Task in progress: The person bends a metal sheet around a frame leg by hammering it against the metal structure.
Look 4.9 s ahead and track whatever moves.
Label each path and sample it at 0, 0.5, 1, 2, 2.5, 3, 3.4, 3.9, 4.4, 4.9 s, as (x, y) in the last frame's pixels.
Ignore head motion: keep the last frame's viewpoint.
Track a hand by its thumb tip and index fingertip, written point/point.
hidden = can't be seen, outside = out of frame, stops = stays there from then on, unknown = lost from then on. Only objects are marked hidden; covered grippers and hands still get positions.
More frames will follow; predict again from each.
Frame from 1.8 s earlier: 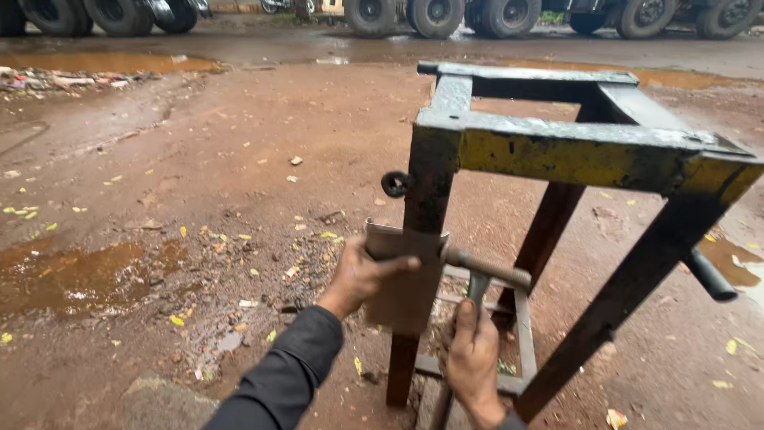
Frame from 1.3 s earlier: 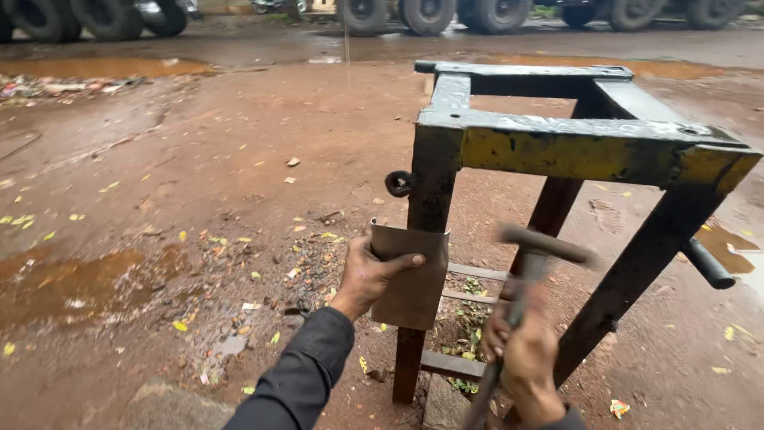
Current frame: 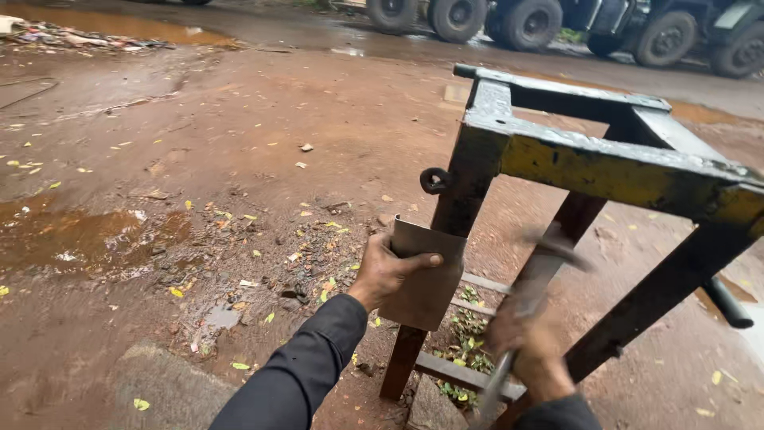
hammer with bolt head: (523, 308) (520, 316) (499, 329) (496, 344) outside (436, 408) (454, 412) (444, 406) (486, 411) (465, 401)
left hand: (435, 261)/(429, 249) (438, 263)/(432, 256) (439, 268)/(435, 258) (428, 312)/(424, 298) (432, 314)/(428, 298) (433, 315)/(426, 296) (430, 315)/(425, 295) (428, 315)/(423, 297) (425, 315)/(419, 295) (430, 314)/(430, 293)
right hand: (543, 276)/(511, 298) (539, 287)/(508, 308) (468, 307)/(475, 305) (491, 324)/(485, 334) outside (448, 407)/(437, 412) (467, 395)/(447, 404) (466, 387)/(443, 406) (487, 379)/(465, 394) (464, 373)/(458, 401)

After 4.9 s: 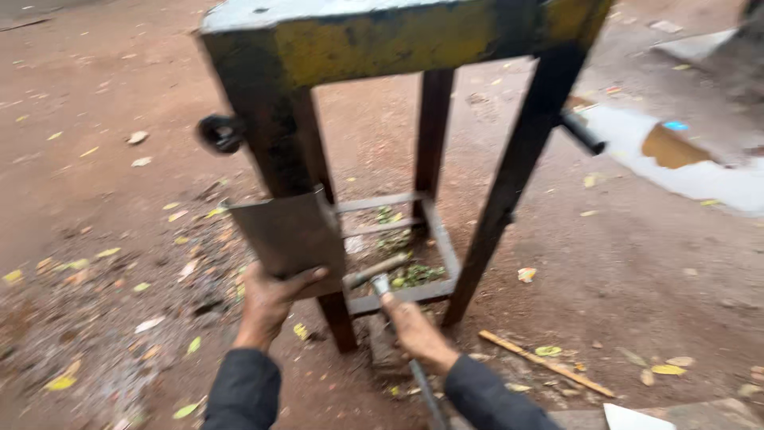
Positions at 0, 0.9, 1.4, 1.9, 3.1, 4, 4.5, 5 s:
hammer with bolt head: (399, 325) (373, 346) (427, 315) (443, 307) (413, 274) (388, 260) (355, 236) (369, 250)
left hand: (322, 273)/(315, 251) (316, 272)/(305, 243) (311, 271)/(292, 235) (311, 274)/(299, 241) (311, 276)/(300, 251) (312, 273)/(297, 247) (316, 268)/(304, 248) (317, 277)/(307, 253)
right hand: (388, 302)/(393, 328) (372, 336)/(378, 331) (442, 295)/(422, 308) (452, 290)/(419, 296) (410, 230)/(395, 256) (352, 254)/(362, 254) (321, 228)/(330, 237) (344, 232)/(346, 240)

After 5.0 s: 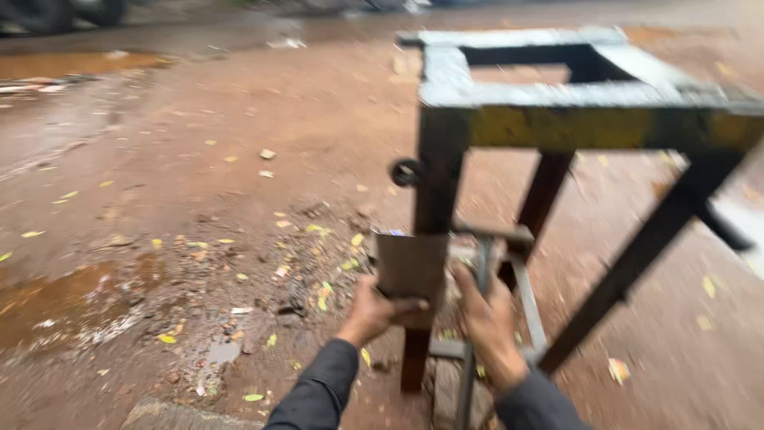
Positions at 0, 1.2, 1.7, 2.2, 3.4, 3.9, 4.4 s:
hammer with bolt head: (480, 293) (505, 369) (507, 362) (488, 365) (498, 363) (516, 334) (510, 338)
left hand: (423, 304)/(416, 280) (422, 309)/(415, 291) (416, 311)/(409, 293) (415, 309)/(405, 285) (416, 309)/(411, 282) (412, 311)/(407, 287) (411, 313)/(405, 289)
right hand: (461, 270)/(458, 278) (500, 338)/(479, 346) (504, 342)/(484, 348) (497, 342)/(480, 354) (496, 322)/(481, 342) (498, 318)/(485, 330) (509, 300)/(494, 325)

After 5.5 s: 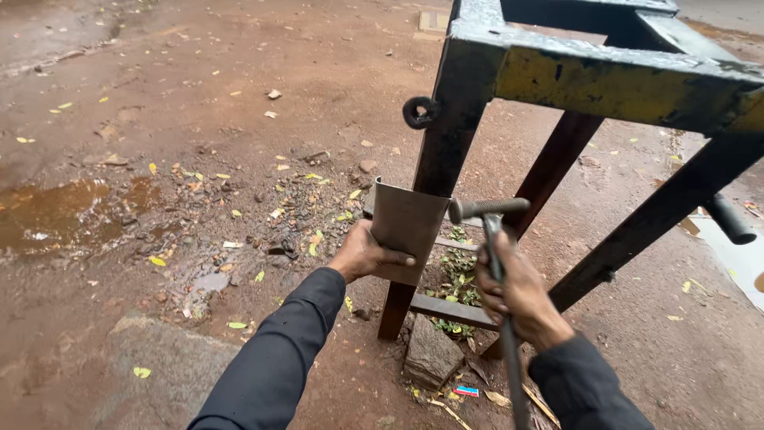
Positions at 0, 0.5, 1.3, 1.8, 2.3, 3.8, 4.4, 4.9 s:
bent metal sheet: (406, 231) (416, 234) (410, 235) (405, 237) (428, 208) stops
hammer with bolt head: (499, 277) (468, 319) (463, 338) (479, 239) (483, 234) (507, 211) (507, 242) (479, 243)
left hand: (413, 264)/(411, 239) (409, 270)/(405, 246) (415, 265)/(411, 242) (415, 261)/(409, 237) (403, 186)/(391, 191) (402, 192)/(390, 185) (404, 190)/(381, 176) (406, 190)/(375, 173)
right hand: (514, 238)/(488, 262) (476, 292)/(465, 308) (460, 310)/(457, 330) (454, 224)/(450, 227) (472, 208)/(464, 223) (517, 180)/(503, 205) (514, 219)/(501, 240) (476, 216)/(479, 242)

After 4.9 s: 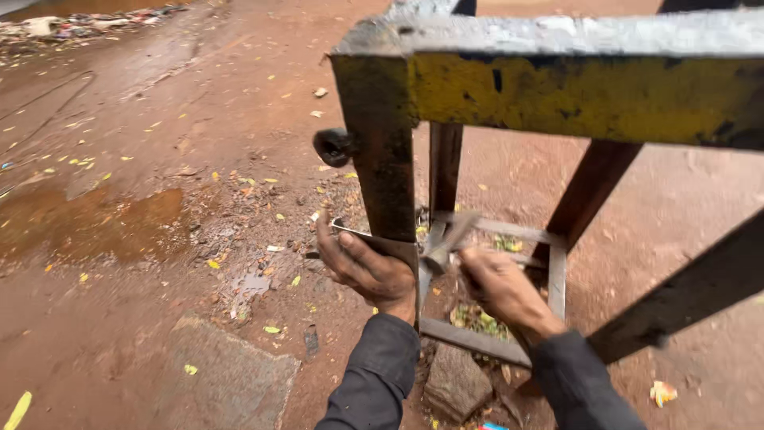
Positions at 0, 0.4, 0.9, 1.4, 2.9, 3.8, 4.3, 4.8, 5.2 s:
bent metal sheet: (388, 252) (393, 253) (389, 259) (389, 261) (390, 266) (382, 268) (388, 263) (386, 265) (380, 279)
hammer with bolt head: (477, 283) (515, 256) (465, 318) (500, 297) (480, 334) (471, 333) (478, 302) (494, 287) (522, 404)
left hand: (346, 236)/(328, 209) (347, 237)/(331, 212) (342, 245)/(328, 219) (349, 270)/(343, 250) (354, 267)/(341, 252) (347, 270)/(336, 254) (349, 267)/(337, 252) (349, 270)/(342, 251) (410, 288)/(331, 272)
right hand: (474, 249)/(478, 281) (515, 219)/(498, 252) (431, 296)/(435, 295) (505, 262)/(491, 278) (476, 307)/(475, 317) (457, 309)/(455, 319) (479, 266)/(477, 292) (479, 245)/(474, 278) (532, 370)/(507, 394)

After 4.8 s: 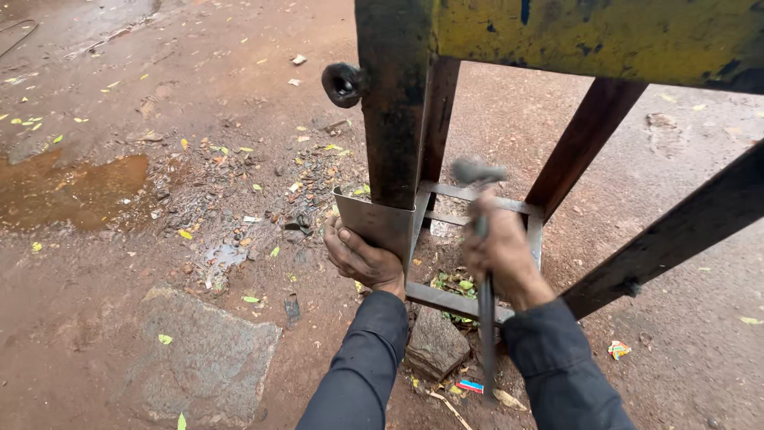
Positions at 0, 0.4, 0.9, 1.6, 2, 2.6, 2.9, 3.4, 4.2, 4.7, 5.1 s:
bent metal sheet: (377, 228) (374, 238) (414, 310) (459, 343) (451, 333) (413, 347) (408, 345) (416, 343) (408, 344) (406, 342) (419, 351)
hammer with bolt head: (482, 245) (505, 350) (545, 406) outside outside (501, 377) (607, 329) (567, 323) (525, 314) (498, 336) (505, 373)
left hand: (341, 231)/(331, 216) (403, 247)/(327, 232) (458, 336)/(377, 278) (431, 319)/(462, 326) (420, 365)/(422, 360) (376, 352)/(378, 360) (371, 349)/(373, 362) (377, 349)/(376, 358) (373, 348)/(372, 345) (368, 351)/(367, 356) (383, 361)/(387, 356)
right hand: (469, 205)/(463, 237) (514, 320)/(491, 343) (570, 372)/(534, 387) outside (555, 427)/outside (489, 370)/(497, 364) (545, 356)/(538, 351) (525, 347)/(529, 355) (516, 336)/(523, 341) (487, 345)/(490, 348) (495, 381)/(497, 391)

